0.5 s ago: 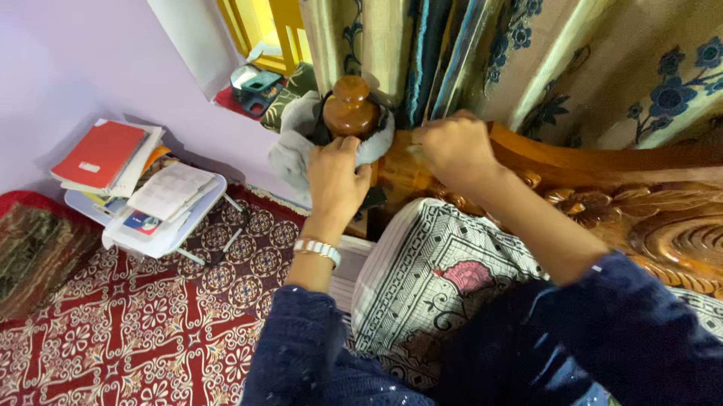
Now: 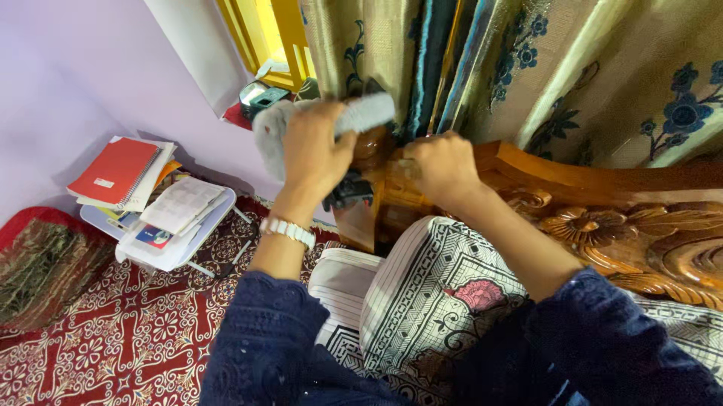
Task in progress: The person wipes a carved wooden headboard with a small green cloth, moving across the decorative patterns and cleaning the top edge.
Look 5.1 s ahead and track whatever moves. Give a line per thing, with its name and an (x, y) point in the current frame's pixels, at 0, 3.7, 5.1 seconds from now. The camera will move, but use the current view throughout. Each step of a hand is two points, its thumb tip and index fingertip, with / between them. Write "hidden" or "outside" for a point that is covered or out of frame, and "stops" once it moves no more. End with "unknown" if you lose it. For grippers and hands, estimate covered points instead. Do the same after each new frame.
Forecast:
small green patterned cloth: (407, 168) (353, 114) (369, 126)
gray fluffy earmuffs: (296, 126) (360, 260) (379, 330)
black phone mount with straps: (348, 187) (300, 278) (309, 344)
left hand: (347, 132)/(339, 109) (252, 250)/(260, 244) (280, 286)/(299, 260)
right hand: (411, 167)/(416, 164) (361, 93)/(365, 89) (376, 100)/(373, 93)

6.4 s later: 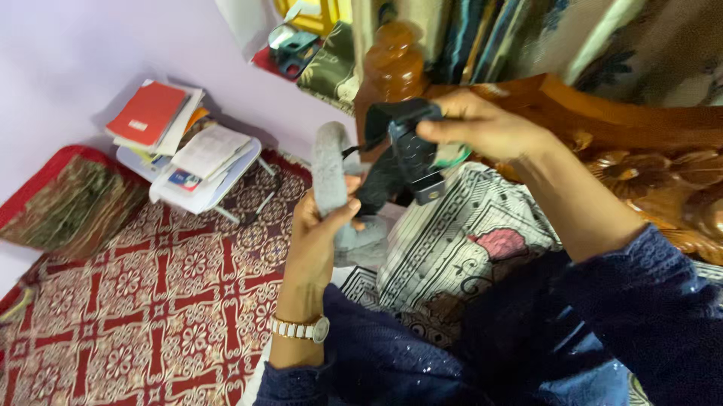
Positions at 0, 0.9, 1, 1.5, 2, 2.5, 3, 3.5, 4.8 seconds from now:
small green patterned cloth: (451, 153) hidden hidden hidden hidden hidden hidden hidden (392, 111)
gray fluffy earmuffs: (345, 209) (308, 212) (304, 212) (311, 241) (336, 237) (334, 196) (331, 202) (342, 201) (341, 206)
black phone mount with straps: (404, 156) (343, 196) (337, 195) (333, 221) (370, 228) (390, 184) (380, 184) (379, 175) (382, 179)
left hand: (357, 201)/(353, 177) (325, 195)/(326, 177) (319, 197)/(317, 180) (310, 208)/(304, 196) (352, 220)/(349, 208) (381, 172)/(382, 157) (374, 176)/(374, 162) (380, 179)/(374, 146) (382, 179)/(375, 147)
right hand: (422, 135)/(407, 141) (376, 53)/(361, 46) (374, 49)/(371, 40) (411, 84)/(380, 54) (380, 88)/(380, 82) (394, 93)/(371, 73) (379, 102)/(375, 87) (359, 117)/(355, 104) (427, 132)/(396, 122)

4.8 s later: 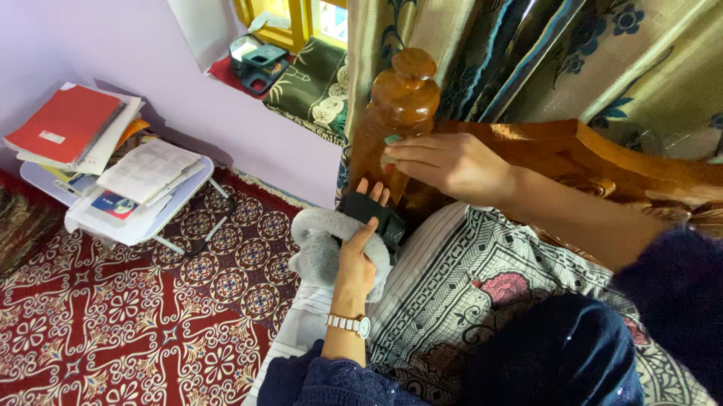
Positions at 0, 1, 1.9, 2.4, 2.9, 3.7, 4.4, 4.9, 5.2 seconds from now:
small green patterned cloth: (392, 147) (402, 144) (405, 163) (369, 187) (350, 178) (349, 160) (378, 180) (391, 178) (410, 140)
gray fluffy earmuffs: (328, 250) (331, 243) (325, 249) (310, 268) (314, 249) (320, 253) (314, 264) stops
black phone mount with straps: (375, 219) (381, 219) (374, 223) (347, 225) (351, 215) (358, 221) (354, 233) stops
left hand: (377, 221)/(366, 182) (381, 218)/(383, 187) (373, 221)/(377, 192) (328, 219)/(337, 195) (339, 218)/(348, 209) (349, 224)/(351, 196) (340, 223)/(348, 206) (343, 222)/(355, 208) (343, 221)/(354, 208)
right hand: (431, 172)/(398, 160) (421, 150)/(411, 130) (427, 173)/(412, 162) (386, 208)/(379, 203) (363, 204)/(360, 198) (374, 176)/(370, 168) (400, 191)/(391, 182) (422, 197)/(409, 189) (449, 155)/(427, 137)

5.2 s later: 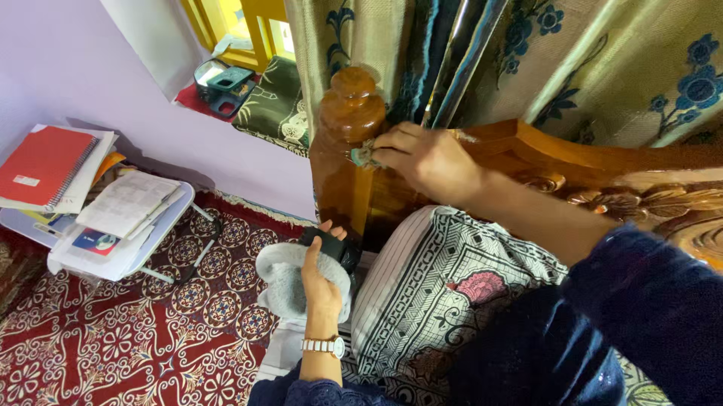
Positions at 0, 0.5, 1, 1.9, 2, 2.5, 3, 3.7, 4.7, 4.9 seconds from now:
small green patterned cloth: (364, 156) (399, 111) (430, 149) (457, 147) (432, 146) (443, 140) (320, 109) (393, 118) (388, 122) (367, 166)
gray fluffy earmuffs: (294, 281) (295, 281) (295, 279) (296, 277) (299, 277) (298, 276) (300, 265) stops
left hand: (317, 239)/(328, 224) (321, 242)/(332, 227) (326, 241)/(337, 230) (330, 241)/(339, 229) (331, 241)/(340, 228) (334, 240)/(343, 228) (352, 242)/(335, 214) (352, 240)/(347, 216) (353, 243)/(353, 223) (353, 245)/(353, 224)
right hand: (404, 166)/(380, 152) (419, 115)/(402, 100) (444, 156)/(422, 136) (478, 139)/(464, 132) (460, 149)/(446, 135) (450, 144)/(455, 130) (326, 101)/(334, 88) (401, 101)/(405, 116) (401, 129)/(384, 104) (391, 176)/(363, 163)

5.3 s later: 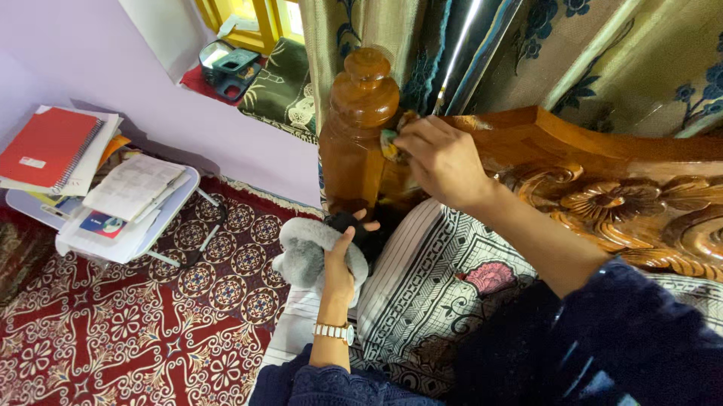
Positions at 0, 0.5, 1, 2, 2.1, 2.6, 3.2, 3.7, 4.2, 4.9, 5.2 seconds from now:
small green patterned cloth: (393, 141) (364, 202) (341, 88) (399, 74) (418, 85) (509, 142) (520, 156) (505, 120) (533, 121) (582, 116) (598, 125)
gray fluffy earmuffs: (310, 255) (311, 257) (327, 261) (377, 151) (388, 142) (398, 157) (371, 162) (339, 121) (390, 136) (449, 152) (449, 152)
black phone mount with straps: (348, 229) (354, 232) (370, 210) (394, 125) (406, 118) (414, 136) (400, 146) (374, 175) (426, 189) stops
left hand: (351, 229)/(360, 214) (352, 231)/(363, 224) (365, 215)/(356, 185) (359, 38)/(341, 59) (379, 25)/(356, 50) (400, 57)/(351, 68) (389, 86)/(352, 77) (367, 137)/(360, 104) (388, 150)/(384, 99) (535, 113)/(515, 126) (519, 108)/(502, 122)
right hand: (408, 160)/(390, 144) (381, 187)/(376, 189) (343, 57)/(326, 49) (420, 57)/(419, 58) (412, 146)/(412, 139) (557, 167)/(548, 153) (554, 155)/(525, 125) (534, 123)/(511, 97) (536, 155)/(530, 117) (602, 139)/(584, 108) (597, 178)/(581, 146)

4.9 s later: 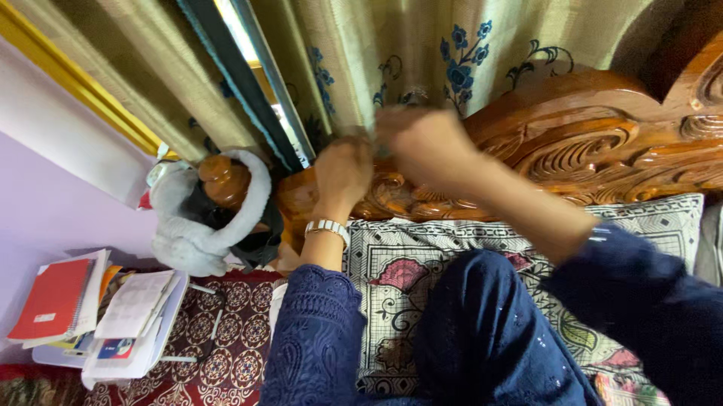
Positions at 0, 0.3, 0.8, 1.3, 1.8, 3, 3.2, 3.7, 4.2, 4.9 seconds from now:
small green patterned cloth: (382, 138) (408, 136) (505, 107) (490, 93) (628, 65) outside (699, 77) outside (689, 143) outside
left hand: (367, 142)/(367, 152) (355, 142)/(354, 153) (358, 140)/(357, 146) (425, 142)/(405, 129) (416, 126)/(383, 134) (580, 98)/(547, 75) (673, 77)/(602, 91) (626, 102)/(557, 102) (640, 94)/(558, 115) (600, 100)/(533, 115)
right hand: (403, 147)/(381, 132) (426, 172)/(403, 154) (523, 100)/(498, 83) (513, 110)/(481, 99) (653, 26)/outside outside (672, 119)/(717, 63) outside (716, 141)/(705, 139) outside

